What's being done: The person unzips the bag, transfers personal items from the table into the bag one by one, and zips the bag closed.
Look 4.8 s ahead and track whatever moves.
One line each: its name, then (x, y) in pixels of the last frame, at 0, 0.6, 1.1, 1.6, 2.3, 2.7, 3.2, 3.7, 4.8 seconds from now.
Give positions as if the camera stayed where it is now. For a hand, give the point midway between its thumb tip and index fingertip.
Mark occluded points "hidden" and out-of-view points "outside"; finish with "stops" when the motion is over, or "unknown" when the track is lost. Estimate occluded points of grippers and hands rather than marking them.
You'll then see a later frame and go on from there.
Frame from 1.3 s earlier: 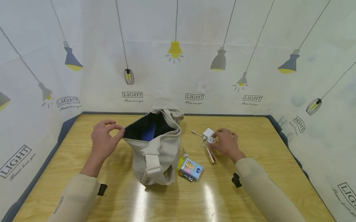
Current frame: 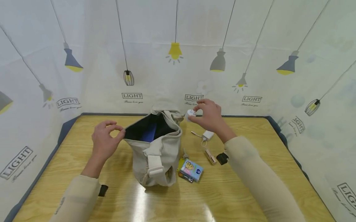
small white bottle: (190, 115) (164, 117) (161, 130) (164, 133) hidden hidden hidden hidden hidden
right hand: (191, 115) (167, 116) (163, 129) (166, 131) (168, 122) (179, 118) (203, 124) (210, 135) (205, 138)

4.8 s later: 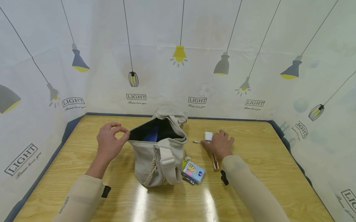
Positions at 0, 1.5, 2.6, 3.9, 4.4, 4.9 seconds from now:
white charger with cable: (209, 136) (205, 114) (165, 85) (160, 138) (156, 138) (152, 138)
right hand: (207, 140) (205, 118) (167, 95) (164, 131) (166, 121) (188, 124)

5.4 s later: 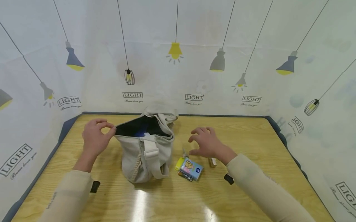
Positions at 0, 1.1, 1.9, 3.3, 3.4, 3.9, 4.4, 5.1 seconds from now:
blue tissue pack: (191, 168) (191, 164) (191, 165) (176, 118) (172, 115) (156, 111) (144, 125) (142, 127)
right hand: (189, 145) (192, 162) (193, 163) (180, 117) (176, 115) (162, 111) (150, 123) (150, 121)

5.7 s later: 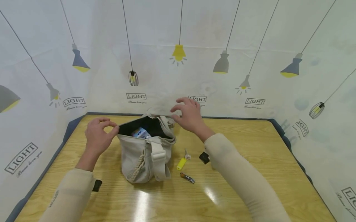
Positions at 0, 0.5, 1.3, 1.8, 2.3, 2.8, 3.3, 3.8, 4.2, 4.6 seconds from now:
key with yellow tag: (182, 162) (182, 162) (182, 163) (180, 160) (184, 150) (182, 137) (175, 125) (152, 122) (150, 131) (151, 133)
right hand: (173, 114) (189, 130) (186, 155) (186, 155) (187, 144) (185, 132) (179, 121) (157, 117) (152, 127) (152, 128)

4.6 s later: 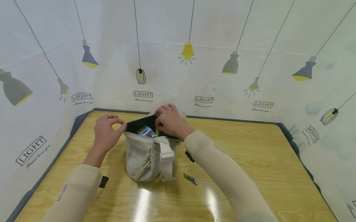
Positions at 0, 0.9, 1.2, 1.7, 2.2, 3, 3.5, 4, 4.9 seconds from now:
metal nail clipper: (191, 179) (191, 179) (191, 179) (191, 179) (191, 178) (191, 172) (194, 166) (197, 161) (195, 134)
right hand: (159, 127) (178, 121) (190, 131) (192, 160) (190, 175) (195, 170) (196, 164) (200, 159) (196, 134)

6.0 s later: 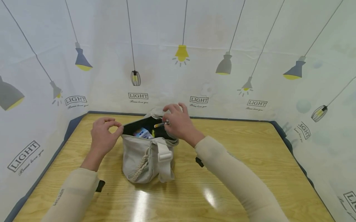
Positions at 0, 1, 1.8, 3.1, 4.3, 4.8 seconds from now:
rose gold lipstick: (216, 161) (216, 161) (216, 161) (217, 162) (218, 155) (217, 150)
right hand: (166, 123) (158, 126) (191, 126) (215, 154) (219, 155) (216, 149)

